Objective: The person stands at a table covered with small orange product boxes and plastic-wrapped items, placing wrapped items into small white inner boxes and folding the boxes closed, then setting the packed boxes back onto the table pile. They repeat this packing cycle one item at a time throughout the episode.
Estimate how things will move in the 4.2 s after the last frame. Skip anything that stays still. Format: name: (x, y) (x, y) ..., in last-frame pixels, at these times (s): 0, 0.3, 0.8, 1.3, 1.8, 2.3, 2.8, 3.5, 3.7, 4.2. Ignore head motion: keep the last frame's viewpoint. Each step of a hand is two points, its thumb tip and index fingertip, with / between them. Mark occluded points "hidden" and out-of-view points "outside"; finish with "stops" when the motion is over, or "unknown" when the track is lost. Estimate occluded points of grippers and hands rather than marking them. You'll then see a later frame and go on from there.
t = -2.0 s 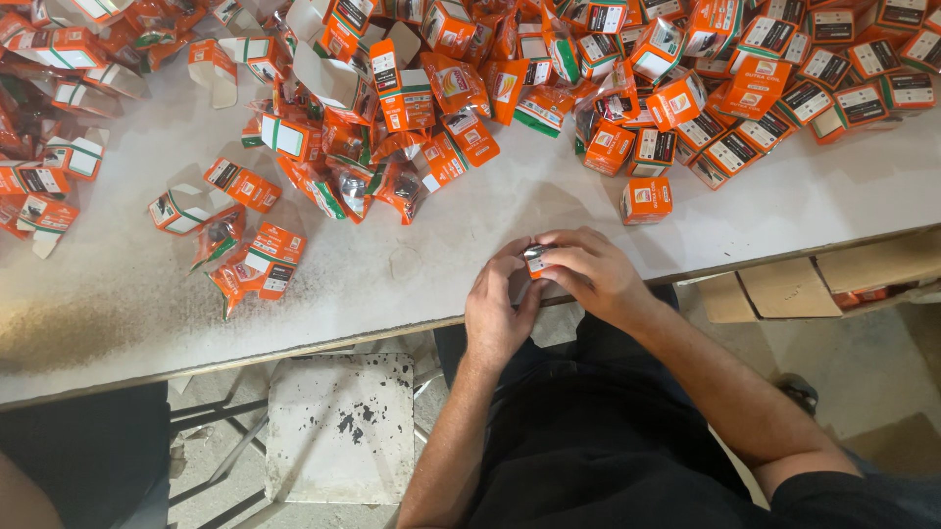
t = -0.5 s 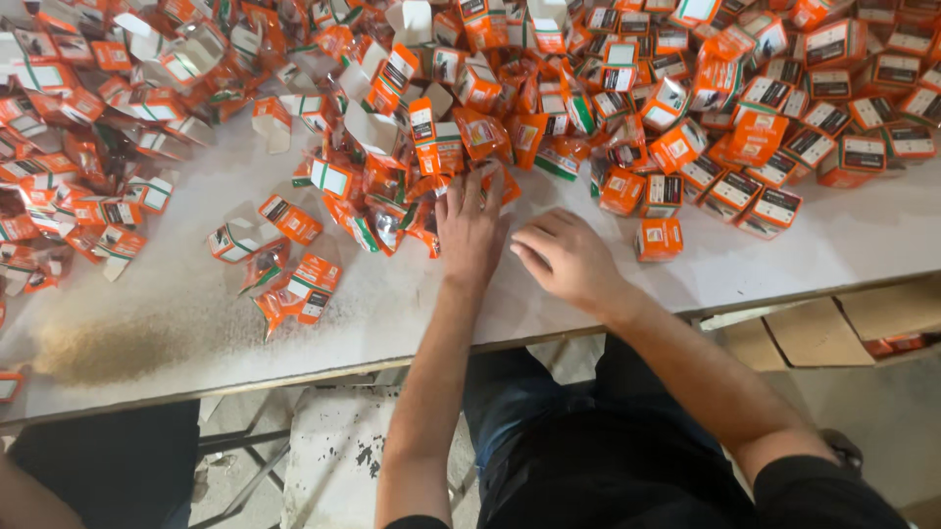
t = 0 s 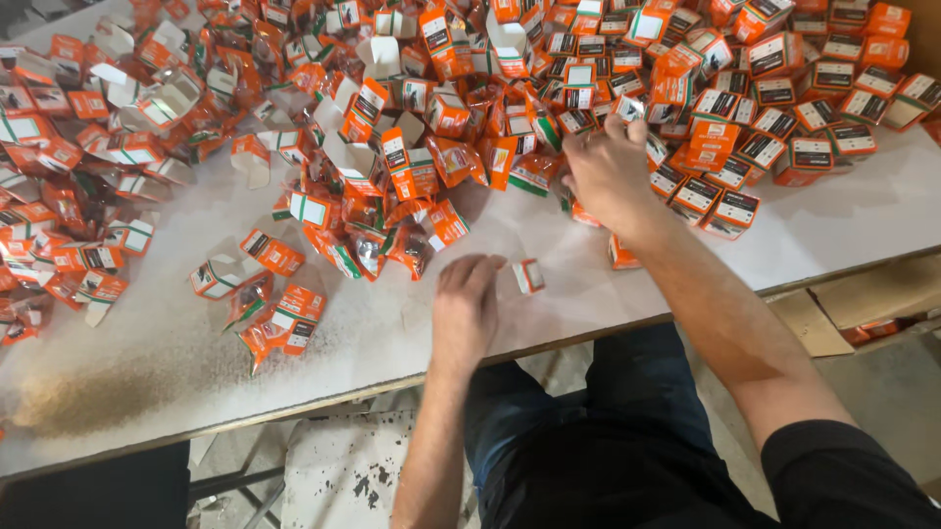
small orange product box: (528, 275) (525, 306) (487, 320) (509, 322) (526, 310) (524, 308) (517, 313) (526, 312) stops
orange plastic-wrapped item: (578, 198) (569, 203) (531, 322) (560, 328) (560, 291) (555, 281) (522, 319) (528, 310) (528, 306) (533, 313)
left hand: (491, 280)/(500, 259) (494, 314)/(508, 267) (462, 319)/(472, 279) (506, 320)/(501, 278) (502, 309)/(492, 310) (537, 329)/(509, 292) (535, 331)/(510, 291) (542, 331)/(513, 297) (540, 332)/(517, 305) (541, 338)/(514, 311)
right hand: (570, 180)/(579, 154) (544, 174)/(549, 164) (529, 319)/(500, 303) (545, 297)/(531, 280) (541, 288)/(540, 267) (550, 282)/(545, 248) (524, 316)/(520, 297) (530, 305)/(533, 300) (529, 300)/(524, 289) (545, 322)/(532, 299)

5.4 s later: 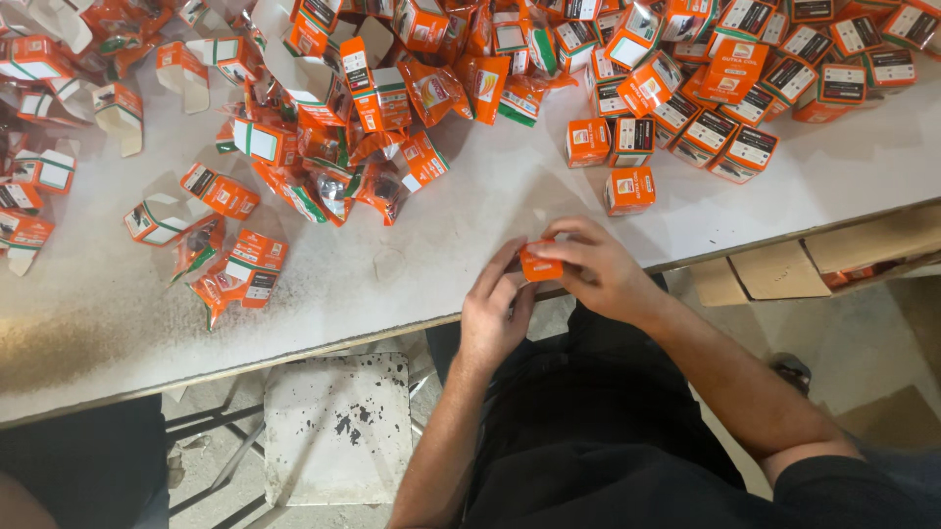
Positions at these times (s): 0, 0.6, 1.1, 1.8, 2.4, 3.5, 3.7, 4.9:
small orange product box: (541, 263) (540, 257) (623, 192) (639, 177) stops
small orange product box: (631, 190) (631, 190) (658, 163) (678, 151) stops
small orange product box: (381, 101) (381, 101) (381, 101) (381, 101) (371, 90) (522, 249) stops
orange plastic-wrapped item: (520, 101) (520, 101) (520, 101) (565, 200) (593, 230) hidden hidden (534, 250)
left hand: (535, 284)/(526, 273) (535, 285)/(531, 268) (525, 273)/(523, 244) (566, 228)/(565, 218) (415, 112)/(386, 60) (524, 292)/(509, 264) (540, 269)/(515, 248) (544, 268)/(525, 226)
right hand: (557, 272)/(542, 246) (554, 276)/(545, 261) (608, 221)/(618, 212) (561, 238)/(579, 167) (578, 227)/(577, 214) (541, 227)/(542, 216) (540, 230)/(546, 216) (537, 237)/(538, 224)

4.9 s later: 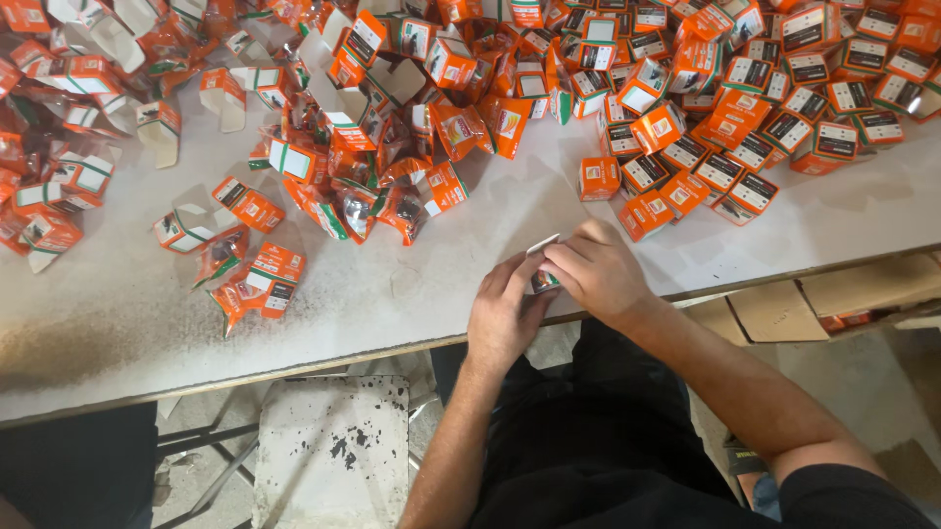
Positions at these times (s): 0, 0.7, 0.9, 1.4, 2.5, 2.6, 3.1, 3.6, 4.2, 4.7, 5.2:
small orange product box: (541, 273) (549, 267) (550, 270) (549, 279) (582, 223) (590, 204) stops
small orange product box: (443, 188) (443, 188) (443, 188) (443, 188) (443, 188) (443, 188) (443, 188) (439, 184) (532, 285) (530, 283) (536, 271)
orange plastic-wrapped item: (401, 212) (401, 212) (401, 212) (401, 212) (400, 217) (400, 217) (502, 282) (533, 280) (573, 279) (586, 268) (602, 256)
left hand: (555, 295)/(539, 254) (542, 297)/(548, 267) (545, 296)/(547, 268) (544, 299)/(525, 281) (413, 223)/(387, 198) (398, 217)/(388, 206) (474, 262)/(474, 240) (450, 208)/(465, 186) (532, 311)/(517, 266) (524, 316)/(519, 296) (545, 291)/(523, 253)
right hand: (549, 265)/(551, 253) (558, 293)/(563, 244) (560, 299)/(557, 258) (563, 300)/(553, 264) (591, 259)/(581, 230) (567, 264)/(561, 235) (504, 317)/(504, 269) (520, 328)/(521, 315) (547, 274)/(544, 259) (556, 267)/(560, 261) (580, 274)/(604, 227)

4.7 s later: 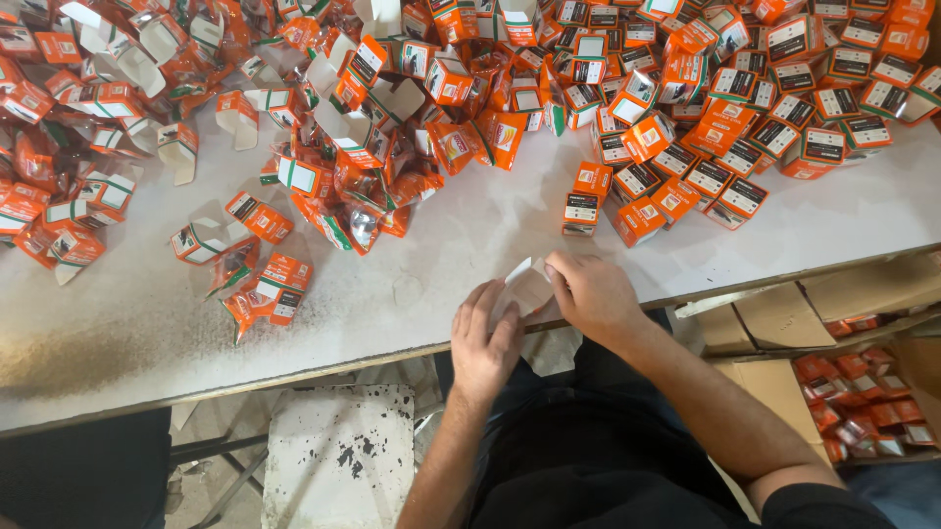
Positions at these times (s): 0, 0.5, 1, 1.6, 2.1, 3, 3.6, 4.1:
small orange product box: (525, 289) (530, 277) (527, 277) (531, 282) (533, 274) (533, 285) (533, 285) (551, 230)
orange plastic-wrapped item: (578, 274) (592, 261) (542, 268) (533, 285) hidden hidden hidden hidden
left hand: (520, 321)/(514, 302) (541, 297)/(518, 261) (534, 299)/(521, 268) (536, 304)/(524, 270) (528, 310)/(529, 282) (535, 306)/(503, 275) (529, 311)/(532, 298) (307, 283)/(257, 256)
right hand: (551, 274)/(555, 268) (572, 279)/(592, 233) (516, 293)/(536, 250) (540, 294)/(536, 273) (542, 275)/(543, 260) (540, 300)/(529, 279) (555, 309)/(536, 288) (549, 281)/(541, 256)

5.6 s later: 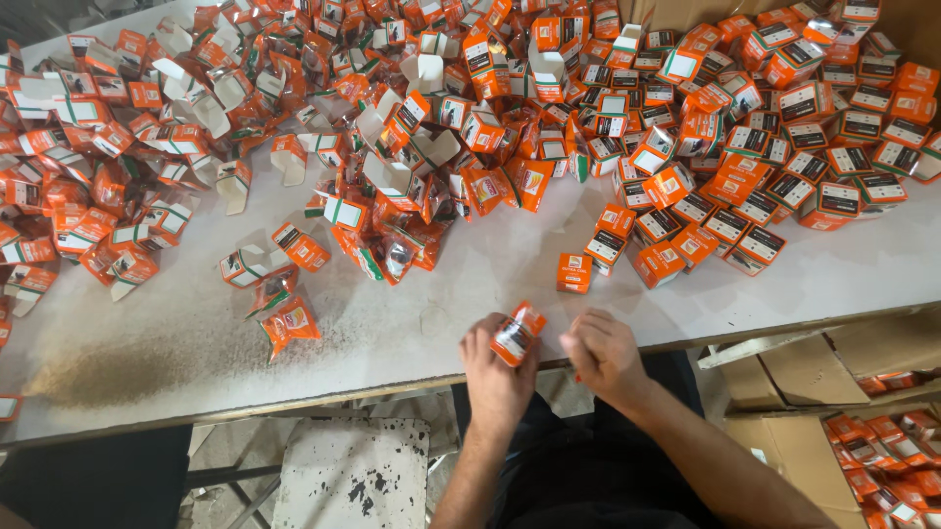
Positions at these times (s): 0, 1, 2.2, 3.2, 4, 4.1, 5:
small orange product box: (516, 335) (555, 330) (552, 323) (548, 328) (561, 329) (560, 335) (619, 283)
orange plastic-wrapped item: (579, 367) (586, 314) (555, 327) (548, 321) hidden hidden hidden
left hand: (535, 347)/(518, 324) (532, 356)/(536, 340) (562, 346)/(540, 307) (555, 359)/(540, 327) (565, 352)/(553, 328) (561, 353)/(540, 325) (597, 339)/(584, 277)
right hand: (560, 335)/(573, 344) (568, 313)/(561, 287) (561, 329)/(562, 300) (550, 362)/(545, 319) (575, 336)/(577, 291) (581, 342)/(559, 326) (626, 301)/(614, 285)

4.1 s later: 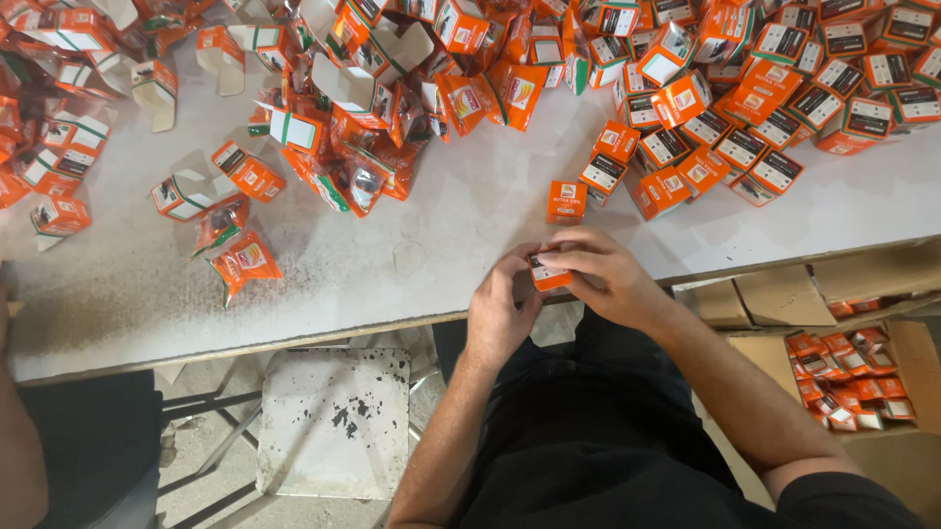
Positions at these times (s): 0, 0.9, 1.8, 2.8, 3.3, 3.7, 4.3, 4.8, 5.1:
small orange product box: (566, 201) (564, 195) (585, 145) stops
small orange product box: (548, 272) (614, 214) (631, 164) stops
small orange product box: hidden hidden (572, 54) (578, 173) (563, 262) (560, 269) (557, 244) (551, 244) (558, 246)
orange plastic-wrapped item: hidden hidden (628, 218) (622, 250) (598, 254) (601, 256) (618, 232) (553, 247) hidden
left hand: (548, 289)/(526, 260) (587, 275)/(578, 208) (612, 265)/(631, 251) (571, 206)/(598, 134) (527, 280)/(541, 254) (565, 297)/(547, 276) (551, 270)/(545, 222) (553, 274)/(543, 227) (558, 280)/(553, 239)
right hand: (569, 278)/(547, 262) (620, 233)/(609, 216) (613, 256)/(626, 184) (616, 261)/(609, 227) (572, 246)/(571, 232) (584, 243)/(593, 242) (592, 254)/(633, 198) (577, 260)/(558, 238) (574, 287)/(560, 249)

